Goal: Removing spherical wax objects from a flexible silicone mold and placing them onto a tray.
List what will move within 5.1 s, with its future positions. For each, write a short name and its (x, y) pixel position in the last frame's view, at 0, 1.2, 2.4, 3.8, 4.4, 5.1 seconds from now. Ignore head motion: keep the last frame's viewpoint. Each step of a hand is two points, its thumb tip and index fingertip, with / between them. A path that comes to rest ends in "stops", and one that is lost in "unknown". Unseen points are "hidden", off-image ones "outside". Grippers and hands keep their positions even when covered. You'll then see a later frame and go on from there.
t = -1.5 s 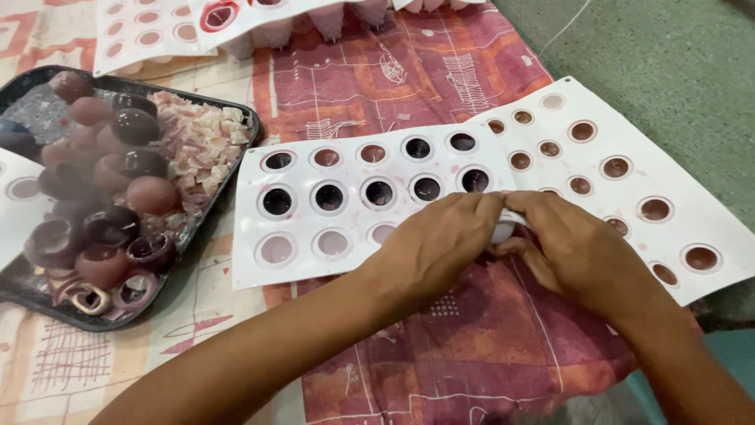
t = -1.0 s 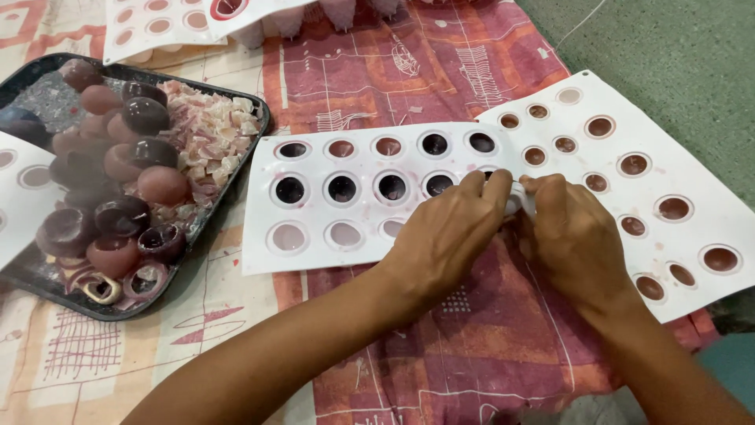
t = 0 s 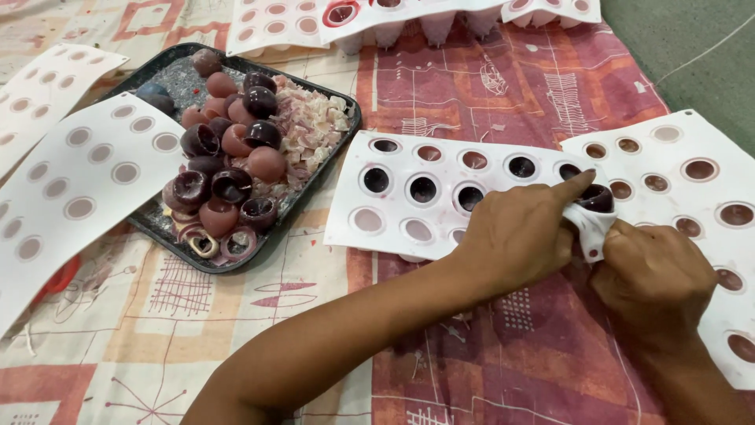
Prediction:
white silicone mold with fifteen cavities: (468, 201) (467, 208) (475, 219) (468, 222) (461, 218) (471, 209)
dark purple wax ball: (596, 198) (557, 185) (304, 109) (295, 106) stops
dark purple wax ball: (570, 172) (570, 172) (570, 172) (570, 172) (570, 172) (643, 161)
left hand: (560, 229)/(590, 173) (554, 165)/(554, 164) (317, 89)/(300, 96) (504, 226)/(515, 179) (512, 205)/(508, 170) (574, 158)/(568, 153)
right hand: (588, 239)/(615, 252) (578, 259)/(607, 240) (618, 289)/(587, 268) (635, 318)/(563, 270) (599, 191)/(621, 183) (565, 181)/(575, 163)

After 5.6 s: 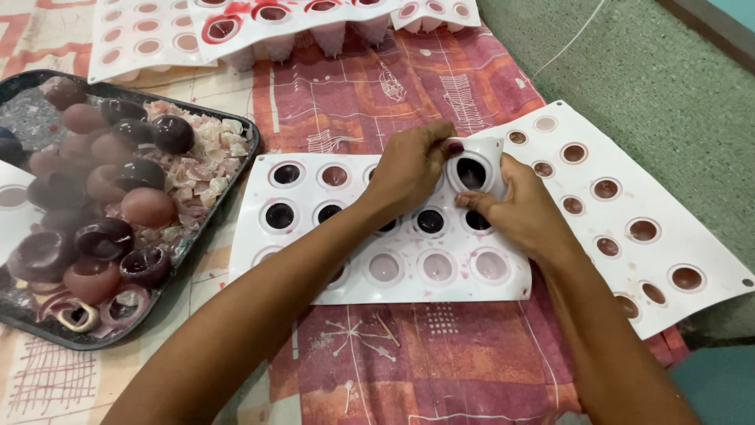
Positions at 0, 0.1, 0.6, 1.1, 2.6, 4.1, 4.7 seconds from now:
dark purple wax ball: (471, 172) (471, 174) (470, 174) (469, 176) (441, 161) (90, 154) (90, 154)
left hand: (448, 146)/(447, 144) (451, 143)/(449, 141) (452, 144)/(453, 145) (450, 144)/(456, 145) (433, 165)/(462, 151) (435, 189)/(423, 139) (412, 184)/(423, 156)
right hand: (458, 197)/(461, 172) (456, 199)/(459, 174) (455, 202)/(462, 176) (457, 207)/(459, 188) (464, 205)/(455, 201) (476, 177)/(479, 167) (471, 181)/(483, 125)

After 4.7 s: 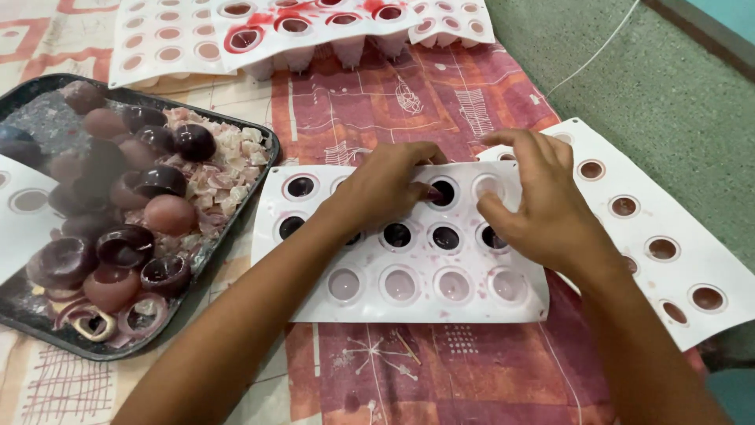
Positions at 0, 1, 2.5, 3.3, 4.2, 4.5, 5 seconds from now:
white silicone mold with fifteen cavities: (398, 237) (394, 231) (392, 243) (396, 247) (397, 248) (399, 246) (418, 244)
dark purple wax ball: (440, 192) (437, 195) (428, 227) (451, 215) (413, 134) (275, 16) (84, 79)
left hand: (429, 195)/(441, 166) (414, 205)/(413, 180) (393, 212)/(442, 214) (421, 257)/(469, 189) (409, 149)/(418, 131) (258, 12)/(281, 10) (113, 99)/(97, 83)
right hand: (490, 194)/(505, 139) (442, 218)/(440, 194) (458, 244)/(432, 223) (456, 233)/(450, 181) (458, 197)/(464, 185) (471, 182)/(465, 178) (458, 213)/(475, 176)

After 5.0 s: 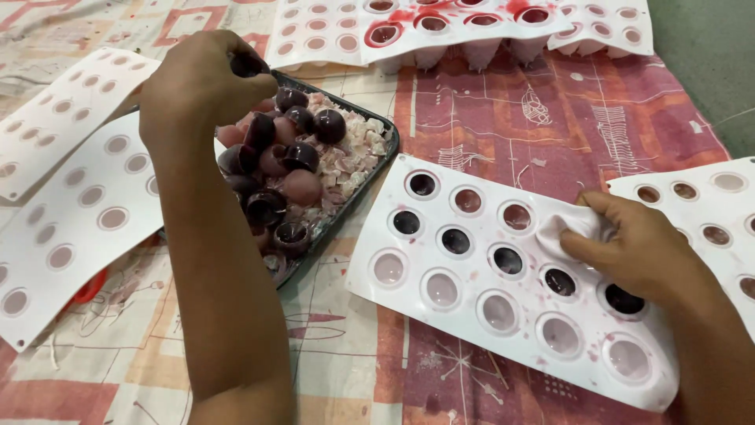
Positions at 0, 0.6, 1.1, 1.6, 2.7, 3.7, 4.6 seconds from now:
dark purple wax ball: (248, 67) (258, 87) (258, 84) (271, 100) stops
pale pink wax ball: (516, 216) (516, 216) (516, 216) (516, 216) (534, 222) (534, 244) (551, 215)
left hand: (264, 86)/(253, 71) (278, 105)/(264, 83) (261, 79)/(251, 74) (512, 247)/(513, 175) (494, 248)/(499, 200) (476, 225)/(500, 226) (516, 240)/(532, 202)
right hand: (561, 238)/(586, 201) (563, 230)/(593, 216) (560, 232)/(573, 204) (566, 232)/(570, 173) (505, 251)/(513, 208) (528, 264)/(514, 234) (523, 248)/(516, 204)

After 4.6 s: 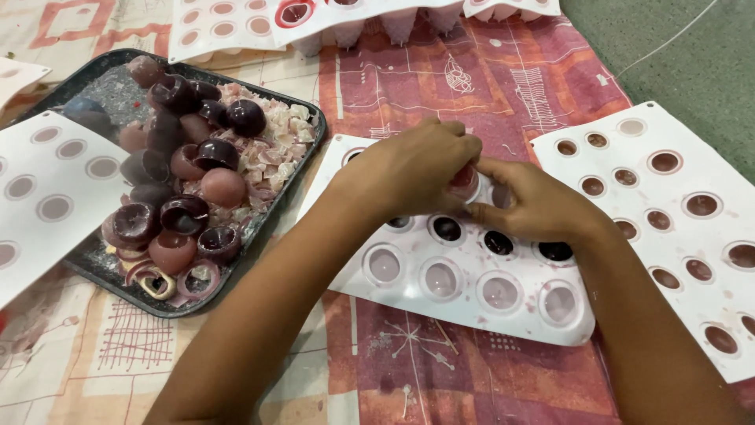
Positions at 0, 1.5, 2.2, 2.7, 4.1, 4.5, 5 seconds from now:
pale pink wax ball: (462, 179) (449, 161) (453, 142) (447, 142) (353, 73) (305, 92) (302, 114)
left hand: (453, 210)/(464, 170) (421, 187)/(464, 128) (439, 137)/(482, 130) (427, 138)/(477, 137) (367, 86)/(385, 61) (311, 105)/(301, 73) (296, 111)/(298, 94)
right hand: (460, 217)/(451, 175) (449, 213)/(460, 192) (451, 212)/(459, 192) (448, 210)/(454, 191) (451, 210)/(459, 192) stops

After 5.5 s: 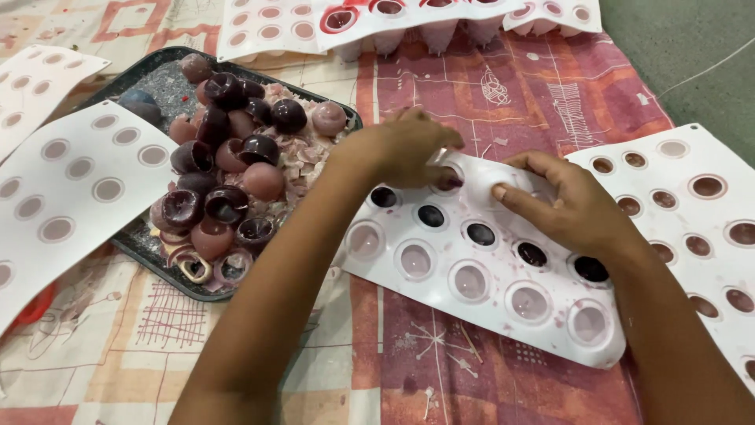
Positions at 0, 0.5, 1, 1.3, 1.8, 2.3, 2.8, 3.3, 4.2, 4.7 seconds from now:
white silicone mold with fifteen cavities: (479, 236) (482, 239) (480, 237) (477, 241) (481, 239) (485, 239) (488, 241) (487, 242) (490, 239) (493, 246)
pale pink wax ball: (447, 178) (447, 178) (447, 178) (447, 178) (442, 182) (444, 185) (447, 195) (446, 202) (452, 174) (309, 73)
left hand: (454, 178)/(462, 139) (440, 184)/(450, 155) (437, 194)/(435, 160) (430, 189)/(432, 158) (430, 199)/(441, 150) (414, 179)/(429, 165) (418, 191)/(435, 177) (408, 200)/(433, 187) (439, 193)/(469, 162) (316, 85)/(325, 59)
right hand: (495, 195)/(494, 182) (485, 204)/(505, 183) (486, 205)/(488, 179) (490, 203)/(492, 174) (446, 211)/(455, 172) (446, 213)/(450, 181) (459, 217)/(448, 180) (464, 220)/(450, 201) (465, 213)/(450, 161) (456, 194)/(458, 178)

